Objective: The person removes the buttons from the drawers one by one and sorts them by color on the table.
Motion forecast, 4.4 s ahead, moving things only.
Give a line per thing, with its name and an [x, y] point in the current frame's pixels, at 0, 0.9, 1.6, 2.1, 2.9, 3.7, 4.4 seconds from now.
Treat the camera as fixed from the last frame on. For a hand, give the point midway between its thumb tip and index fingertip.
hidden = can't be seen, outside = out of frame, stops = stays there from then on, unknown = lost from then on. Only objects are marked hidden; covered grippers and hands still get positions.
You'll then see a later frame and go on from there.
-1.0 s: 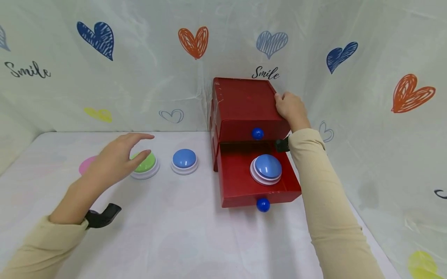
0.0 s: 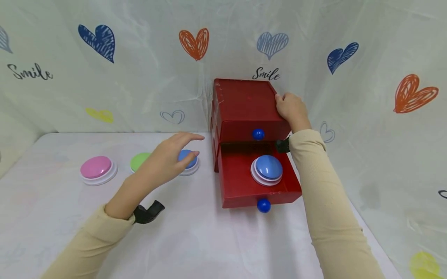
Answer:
left hand: [197, 146] [234, 157] [252, 163] [260, 168] [265, 172] [268, 176] [269, 175]

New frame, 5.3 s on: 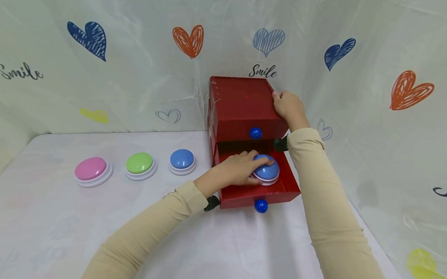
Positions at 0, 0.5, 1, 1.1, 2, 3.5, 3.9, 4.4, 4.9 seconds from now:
blue button with white base: [265, 169] [263, 170] [262, 172] [262, 172] [258, 175] [237, 159] [231, 158] [219, 158] [203, 161]
left hand: [264, 175] [264, 176] [264, 177] [264, 178] [260, 180] [239, 163] [233, 162] [219, 162] [203, 166]

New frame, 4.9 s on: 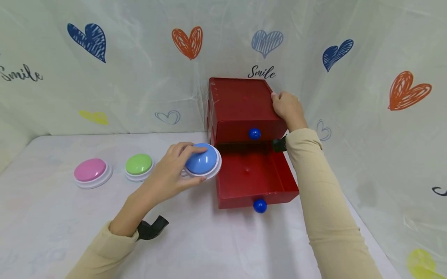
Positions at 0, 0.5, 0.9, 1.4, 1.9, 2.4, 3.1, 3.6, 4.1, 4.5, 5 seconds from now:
blue button with white base: [203, 161] [192, 168] [187, 173] [185, 181] [183, 186] [182, 190] stops
left hand: [202, 166] [192, 175] [187, 179] [185, 186] [183, 189] [181, 195] [181, 199] [182, 197] [184, 191] [192, 186] [214, 198]

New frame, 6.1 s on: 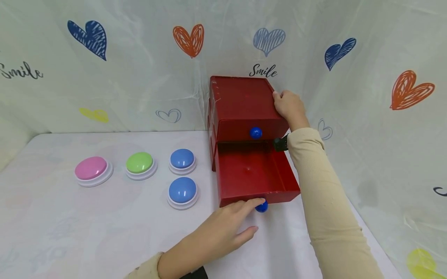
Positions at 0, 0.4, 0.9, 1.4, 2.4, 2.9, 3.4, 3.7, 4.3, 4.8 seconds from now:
red drawer with blue knob: [256, 175] [256, 175] [256, 175] [255, 171] [253, 162] [254, 162] [252, 158] [252, 157] [250, 154] [249, 152]
left hand: [260, 219] [262, 214] [262, 210] [263, 205] [260, 188] [261, 186] [258, 178] [257, 174] [254, 167] [252, 160]

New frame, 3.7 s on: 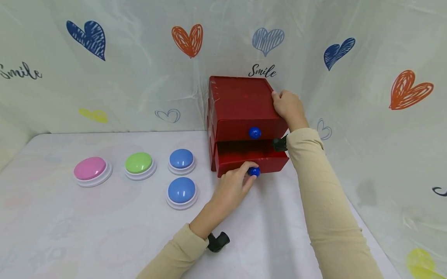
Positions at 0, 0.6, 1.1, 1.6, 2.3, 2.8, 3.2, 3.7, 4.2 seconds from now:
red drawer with blue knob: [251, 157] [249, 154] [248, 152] [247, 151] stops
left hand: [256, 174] [253, 167] [251, 160] [249, 156] [249, 154] [249, 152] [249, 152] [248, 153] [242, 161]

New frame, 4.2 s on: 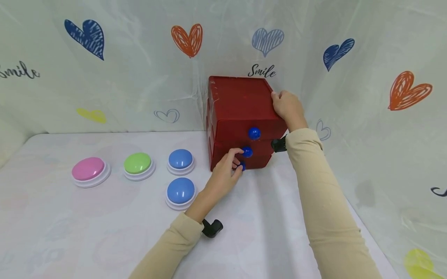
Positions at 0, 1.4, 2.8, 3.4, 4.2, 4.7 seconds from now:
red drawer with blue knob: [242, 163] [241, 163] [242, 165] [243, 168] [244, 172] [244, 174]
left hand: [241, 161] [244, 168] [245, 175] [246, 182] [248, 189] [249, 195]

